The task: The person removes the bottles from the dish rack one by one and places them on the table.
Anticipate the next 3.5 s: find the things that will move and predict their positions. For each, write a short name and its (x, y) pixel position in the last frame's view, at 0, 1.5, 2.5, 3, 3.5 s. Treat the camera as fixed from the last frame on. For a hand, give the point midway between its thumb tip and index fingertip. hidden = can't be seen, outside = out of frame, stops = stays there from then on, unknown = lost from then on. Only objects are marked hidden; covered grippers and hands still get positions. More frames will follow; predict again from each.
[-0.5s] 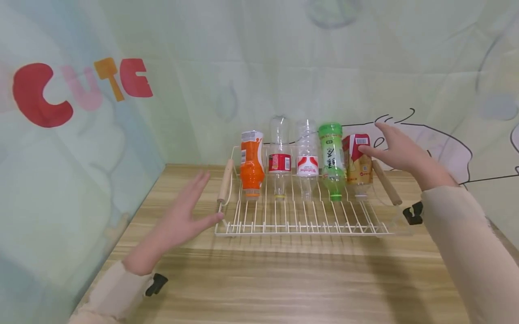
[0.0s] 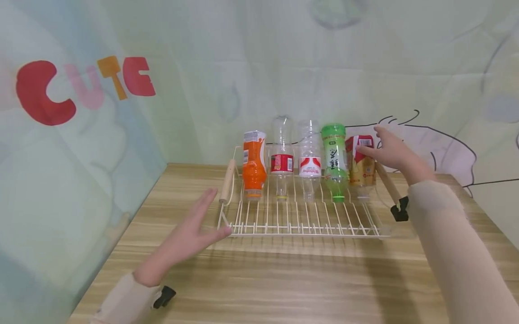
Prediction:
red and yellow labeled tea bottle: (362, 166) (361, 165) (366, 148) (360, 139) (341, 145)
left hand: (216, 207) (223, 217) (223, 216) (221, 215) (220, 203)
right hand: (354, 137) (345, 156) (353, 139) (344, 132) (325, 139)

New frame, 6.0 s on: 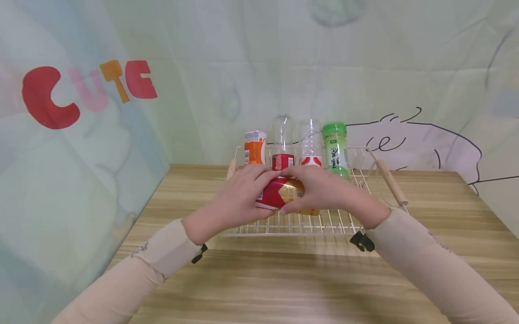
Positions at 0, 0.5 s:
right hand: (268, 194) (275, 176)

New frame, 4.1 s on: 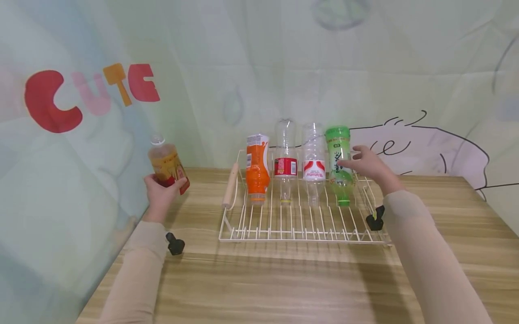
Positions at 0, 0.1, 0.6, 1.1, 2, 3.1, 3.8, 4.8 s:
green tea bottle: (341, 166) (341, 166) (341, 166) (340, 165) (342, 165) (353, 150) (348, 139) (319, 163)
left hand: (163, 175) (164, 176) (166, 181) (167, 183) (167, 185) (146, 169) (180, 147) (255, 169)
right hand: (335, 154) (334, 155) (330, 158) (330, 159) (330, 159) (344, 143) (338, 133) (308, 159)

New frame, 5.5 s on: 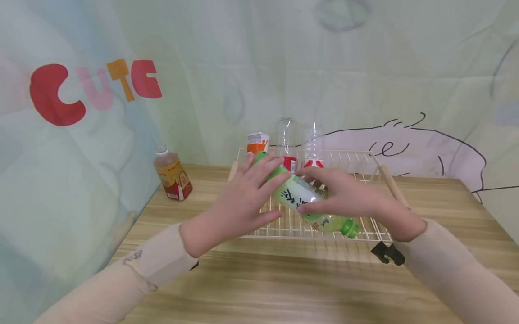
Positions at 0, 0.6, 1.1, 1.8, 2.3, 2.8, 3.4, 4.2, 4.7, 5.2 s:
green tea bottle: (303, 197) (300, 205) (298, 207) (294, 210) (289, 204) (277, 186) (233, 137) (204, 132) (200, 141) (201, 151)
left hand: (277, 193) (279, 201) (277, 203) (272, 205) (265, 197) (253, 182) (214, 146) (194, 143) (194, 151) (196, 159)
right hand: (285, 194) (281, 202) (277, 206) (274, 205) (281, 192) (305, 152) (324, 132) (328, 128) (318, 134) (315, 143)

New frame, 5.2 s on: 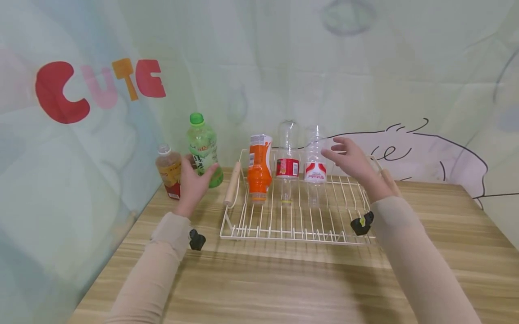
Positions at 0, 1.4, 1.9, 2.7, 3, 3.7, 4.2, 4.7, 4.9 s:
green tea bottle: (204, 151) (207, 164) stops
clear water bottle with red and white label: (315, 167) (315, 167) (315, 166) (316, 167) (316, 166) (325, 156) (333, 146) (337, 139) (334, 140)
left hand: (199, 159) (200, 171) (200, 172) (200, 172) (199, 172) (193, 176) (195, 169) (207, 161) (220, 162)
right hand: (318, 145) (314, 154) (311, 157) (309, 160) (309, 159) (319, 150) (328, 140) (332, 132) (328, 133)

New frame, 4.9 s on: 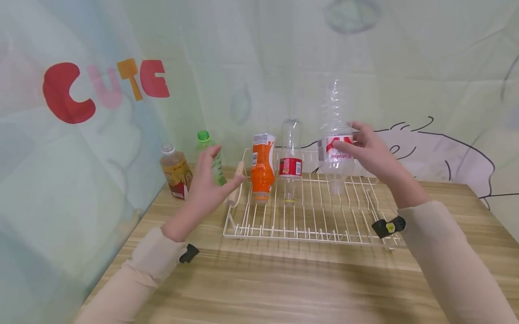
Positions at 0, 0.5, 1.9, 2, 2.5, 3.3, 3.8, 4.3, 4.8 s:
clear water bottle with red and white label: (337, 140) (322, 157) (299, 211) (298, 212) (299, 220) (300, 228) (299, 231) (298, 232) (284, 221)
left hand: (224, 161) (255, 176) (285, 212) (285, 213) (285, 216) (284, 222) (281, 225) (278, 227) (264, 219)
right hand: (331, 133) (314, 149) (291, 202) (291, 204) (289, 212) (287, 219) (286, 221) (284, 221) (291, 191)

